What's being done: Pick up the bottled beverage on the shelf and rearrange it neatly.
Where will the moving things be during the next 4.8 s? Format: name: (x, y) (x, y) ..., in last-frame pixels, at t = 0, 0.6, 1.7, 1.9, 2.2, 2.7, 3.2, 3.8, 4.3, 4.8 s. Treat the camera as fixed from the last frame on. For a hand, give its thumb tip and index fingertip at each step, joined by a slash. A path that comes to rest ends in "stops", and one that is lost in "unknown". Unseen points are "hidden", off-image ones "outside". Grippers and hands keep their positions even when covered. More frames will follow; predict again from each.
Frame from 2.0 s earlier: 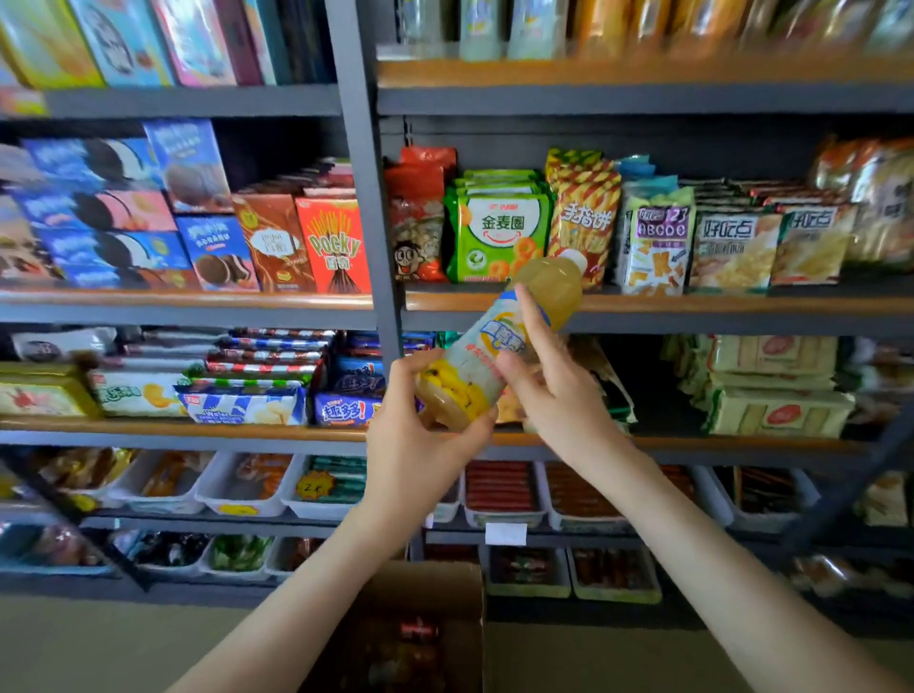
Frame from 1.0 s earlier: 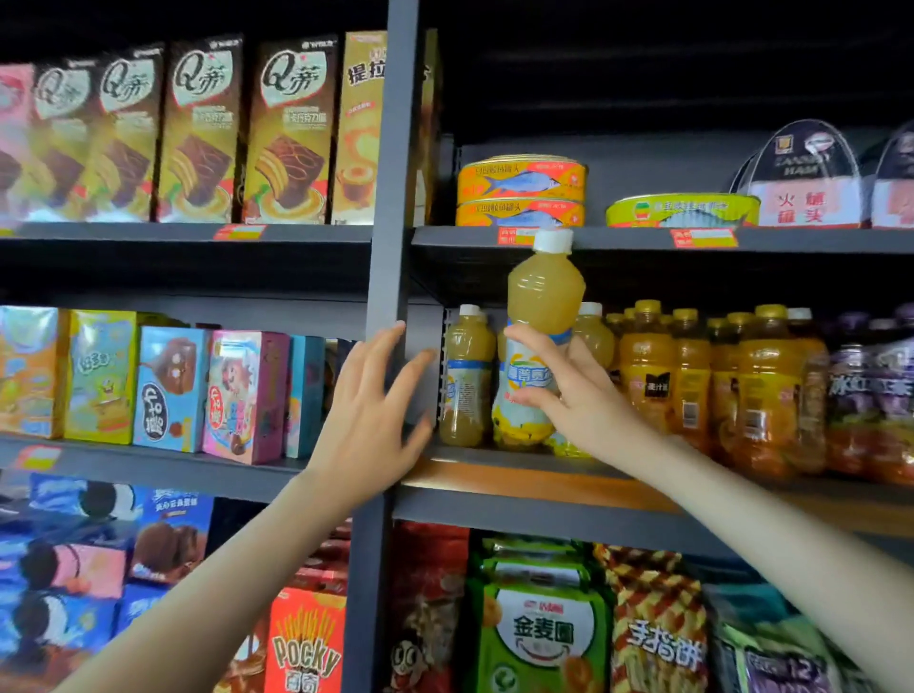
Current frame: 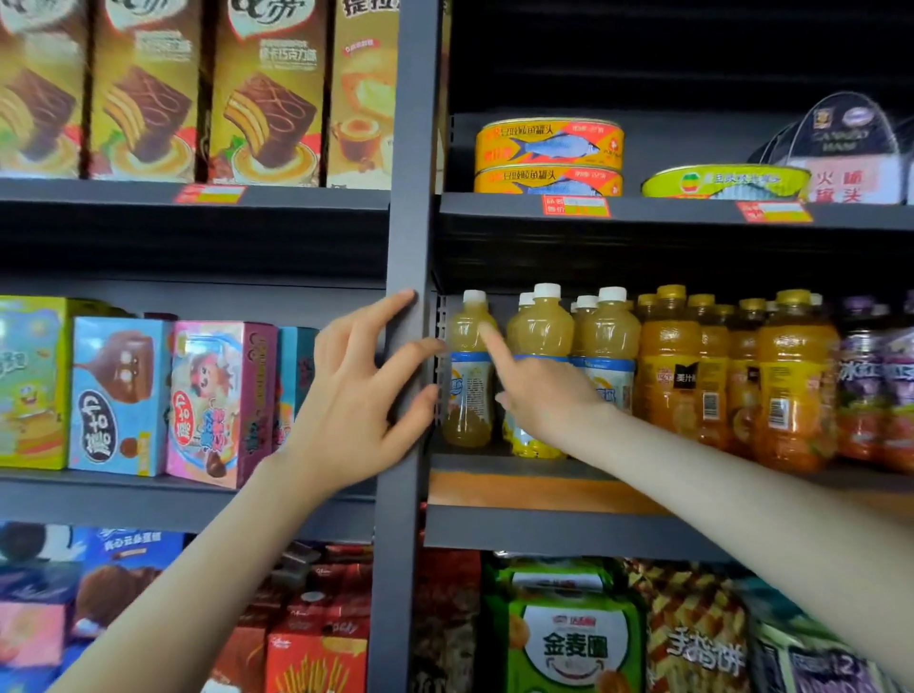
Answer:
yellow juice bottle with white cap and blue label: (468, 372) (471, 375) (674, 405) (742, 624) outside hidden outside outside outside hidden
left hand: (431, 377)/(435, 339) (425, 385)/(436, 350) (612, 492)/(563, 396) outside/(632, 633) outside unknown
right hand: (508, 389)/(479, 313) (475, 378)/(431, 364) (703, 395)/(656, 346) (771, 635)/(702, 536) outside unknown

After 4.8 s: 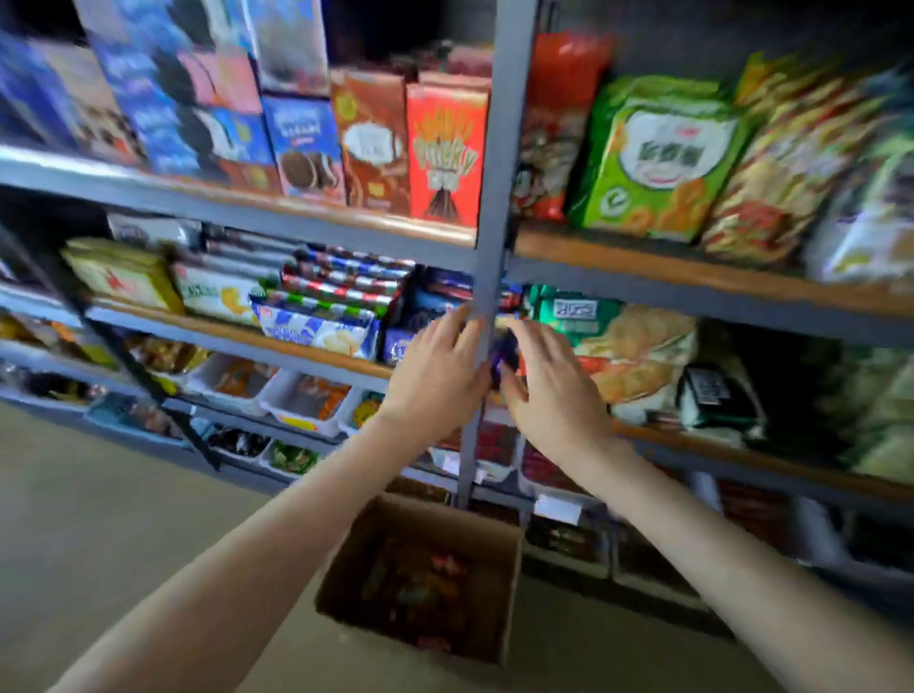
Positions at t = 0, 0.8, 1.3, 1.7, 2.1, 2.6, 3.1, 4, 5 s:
yellow juice bottle with white cap and blue label: outside outside outside outside outside outside hidden (711, 357) (662, 336)
left hand: (483, 363)/(478, 323) outside outside outside outside outside outside (675, 392)/(676, 307) (619, 400)/(617, 322)
right hand: (504, 366)/(510, 316) outside outside outside outside outside outside (657, 409)/(685, 325) (665, 343)/(636, 310)

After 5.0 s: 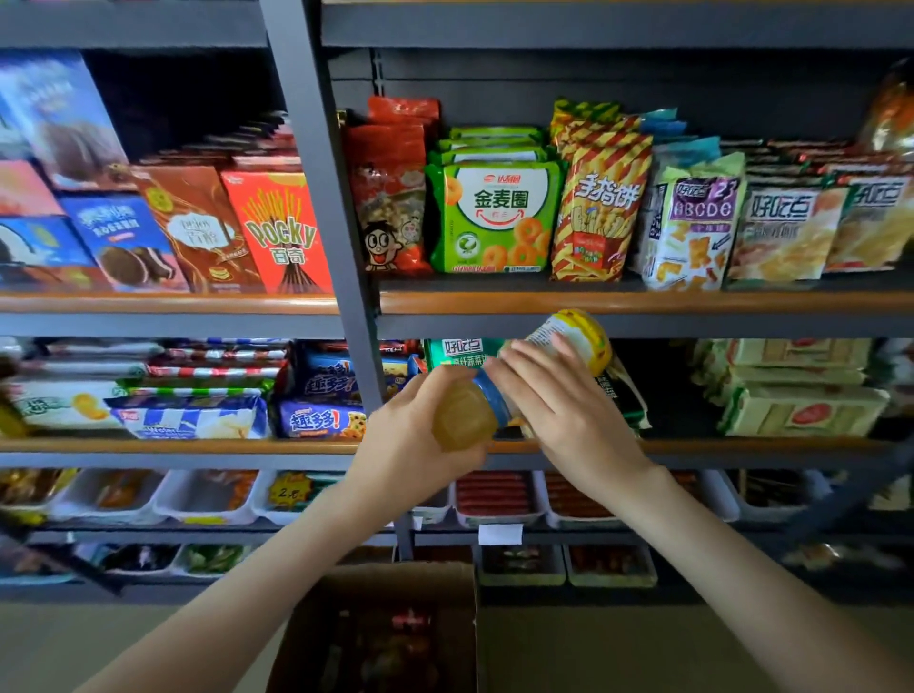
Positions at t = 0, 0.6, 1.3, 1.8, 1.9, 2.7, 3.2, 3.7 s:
yellow juice bottle with white cap and blue label: (518, 380) hidden outside outside outside outside outside outside
left hand: (497, 447)/(479, 370) outside outside outside outside outside outside outside
right hand: (527, 381)/(497, 353) outside outside outside outside outside outside outside

